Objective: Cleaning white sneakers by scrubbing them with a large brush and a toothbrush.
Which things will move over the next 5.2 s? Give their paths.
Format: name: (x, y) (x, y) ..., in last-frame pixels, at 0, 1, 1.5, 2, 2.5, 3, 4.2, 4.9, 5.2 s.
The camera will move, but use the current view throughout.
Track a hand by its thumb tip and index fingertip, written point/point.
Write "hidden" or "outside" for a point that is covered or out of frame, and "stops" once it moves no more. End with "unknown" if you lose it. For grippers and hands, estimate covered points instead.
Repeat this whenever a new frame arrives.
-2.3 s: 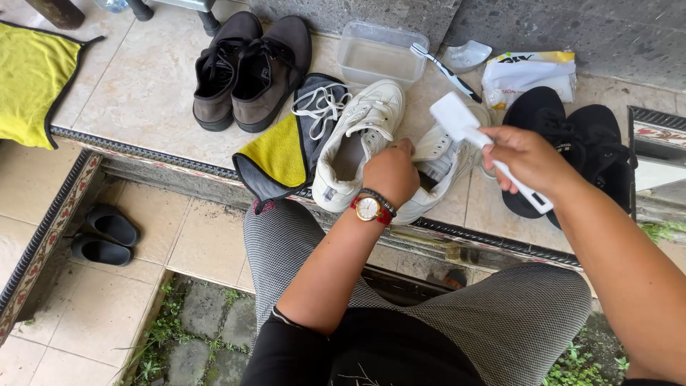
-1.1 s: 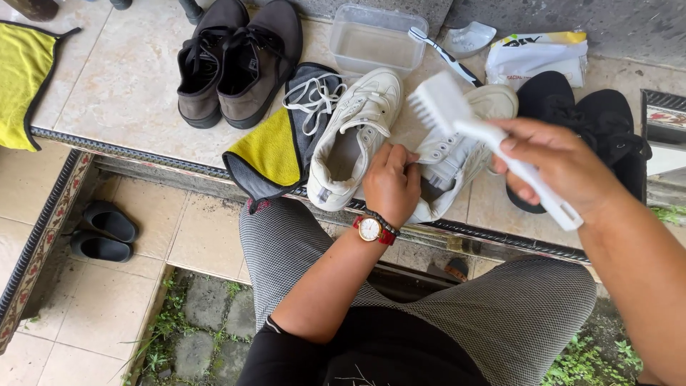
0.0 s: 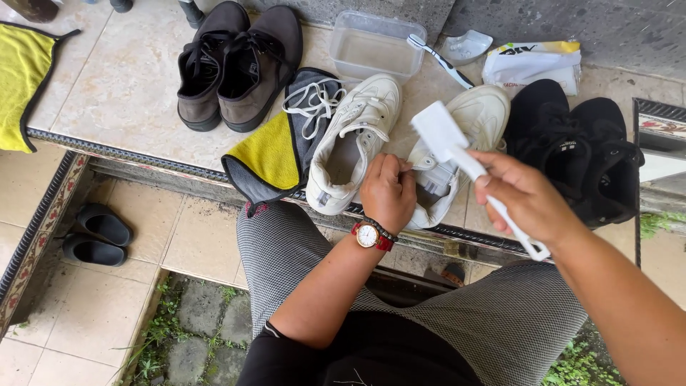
large white scrub brush: (472, 172) (477, 163) (503, 162) (474, 180) (484, 174) (496, 169) (484, 144) (471, 132) (475, 131)
white sneaker without laces: (454, 151) (448, 152) (446, 154) (444, 159) (442, 159) (444, 160) (443, 157) stops
left hand: (403, 169)/(402, 173) (404, 166)/(401, 169) (428, 158)/(425, 152) (434, 172)/(433, 129) (431, 172)/(431, 132) (430, 173)/(430, 135) (432, 173)/(433, 143) stops
right hand: (482, 182)/(464, 155) (493, 177)/(479, 147) (513, 171)/(506, 148) (484, 192)/(477, 167) (496, 188)/(486, 163) (509, 186)/(499, 160) (497, 150)/(489, 134) (477, 137)/(472, 119) (480, 136)/(474, 118)

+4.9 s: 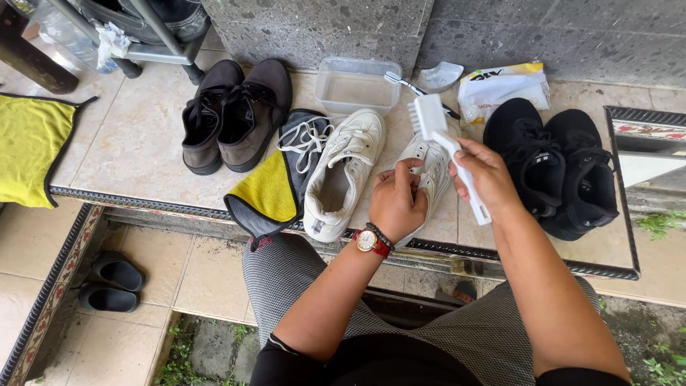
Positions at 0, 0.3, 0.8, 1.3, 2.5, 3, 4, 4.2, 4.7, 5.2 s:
large white scrub brush: (452, 151) (456, 150) (462, 160) (467, 155) (473, 164) (464, 156) (472, 179) (483, 189) (480, 187) (496, 170)
left hand: (420, 193)/(417, 165) (421, 192)/(416, 165) (420, 193)/(416, 165) (419, 192)/(415, 166) (419, 191)/(415, 164) (418, 191)/(414, 166) (423, 188)/(415, 174) (422, 189)/(414, 172) (421, 189)/(412, 170) (414, 188)/(401, 174)
right hand: (457, 155)/(452, 139) (460, 154)/(453, 139) (468, 165)/(460, 150) (477, 159)/(466, 148) (486, 170)/(474, 159) (474, 161)/(464, 147) (475, 190)/(474, 165) (488, 195)/(485, 173) (483, 196)/(484, 172) (501, 181)/(499, 157)

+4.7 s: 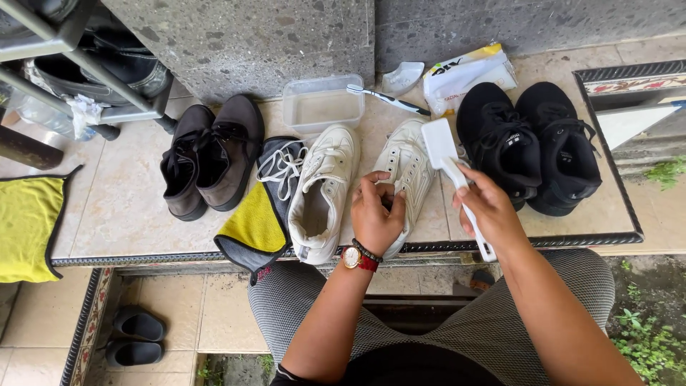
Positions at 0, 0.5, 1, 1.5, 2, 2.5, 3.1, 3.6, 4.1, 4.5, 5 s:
large white scrub brush: (458, 181) (470, 161) (473, 165) (482, 194) (482, 174) (465, 142) (451, 214) (463, 172) (447, 239) (446, 200) (460, 186)
white sneaker without laces: (405, 180) (402, 175) (400, 173) (397, 172) (395, 170) (397, 172) (393, 169) (393, 171) (392, 172) (385, 175) (392, 175)
left hand: (400, 194)/(386, 178) (392, 195)/(376, 184) (391, 196)/(374, 192) (390, 201)/(373, 199) (387, 201)/(368, 201) (389, 202)/(372, 202) (385, 197)/(366, 200) (383, 196)/(363, 198) (380, 187)/(365, 187) (378, 182)/(371, 185) (392, 188)/(384, 181)
right hand: (462, 190)/(459, 165) (476, 172)/(470, 148) (485, 178)/(476, 152) (496, 205)/(481, 181) (491, 179)/(473, 160) (475, 149)/(460, 129) (467, 231)/(453, 205) (475, 187)/(466, 165) (463, 252)/(447, 236) (460, 212)/(447, 193) (470, 203)/(461, 175)

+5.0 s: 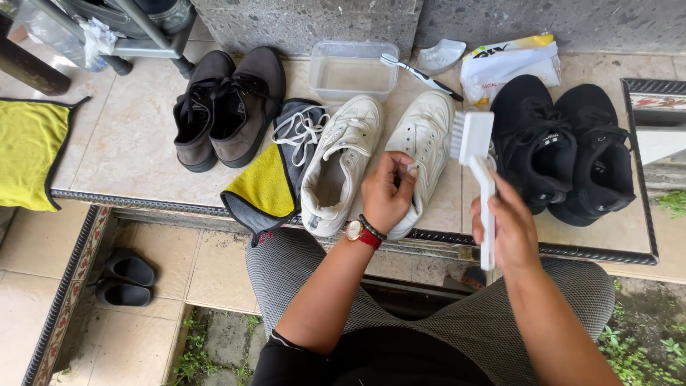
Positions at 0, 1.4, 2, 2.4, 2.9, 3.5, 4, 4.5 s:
large white scrub brush: (483, 180) (480, 167) (482, 167) (486, 197) (475, 199) (472, 191) (485, 166) (482, 201)
right hand: (492, 200)/(487, 170) (487, 184)/(484, 150) (491, 178)/(483, 151) (506, 215)/(487, 184) (490, 216)/(472, 185) (482, 209)/(473, 176) (490, 183)/(488, 150) (501, 222)/(484, 188)

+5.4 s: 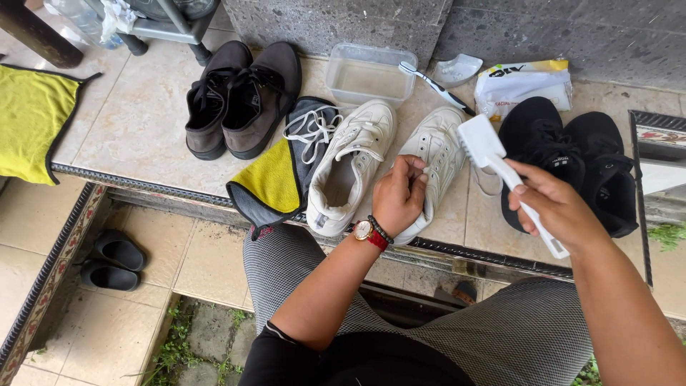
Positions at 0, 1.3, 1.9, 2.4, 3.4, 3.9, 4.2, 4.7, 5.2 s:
large white scrub brush: (507, 177) (512, 185) (501, 199) (509, 205) (522, 198) (509, 204) (519, 187) (512, 208) (518, 187)
right hand: (518, 190)/(505, 162) (525, 194)/(502, 172) (511, 205)/(488, 186) (526, 212)/(497, 192) (535, 204)/(509, 184) (520, 209)/(493, 191) (532, 194)/(505, 174) (525, 214)/(496, 198) (527, 192)/(499, 174)

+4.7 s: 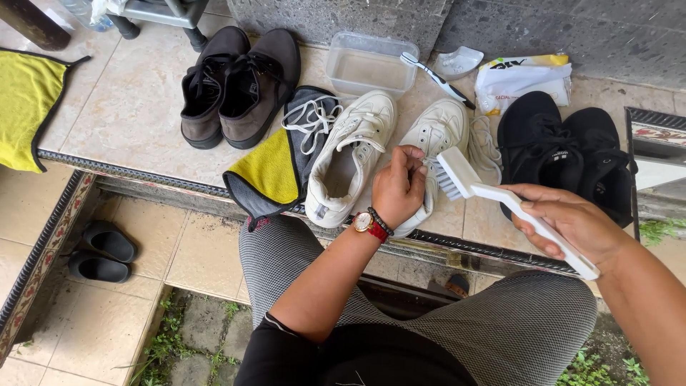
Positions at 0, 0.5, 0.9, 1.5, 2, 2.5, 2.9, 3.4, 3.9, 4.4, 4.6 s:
large white scrub brush: (511, 203) (518, 182) (518, 200) (519, 193) (510, 157) (505, 142) (493, 142) (500, 142) (478, 128) (467, 119) (471, 105)
right hand: (524, 209)/(495, 192) (528, 186)/(499, 168) (525, 206)/(493, 186) (532, 199)/(499, 182) (522, 164)/(497, 143) (512, 144)/(495, 129) (500, 147)/(481, 132) (511, 147)/(487, 132) (488, 136)/(471, 123) (480, 123)/(461, 116) (488, 110)/(473, 100)

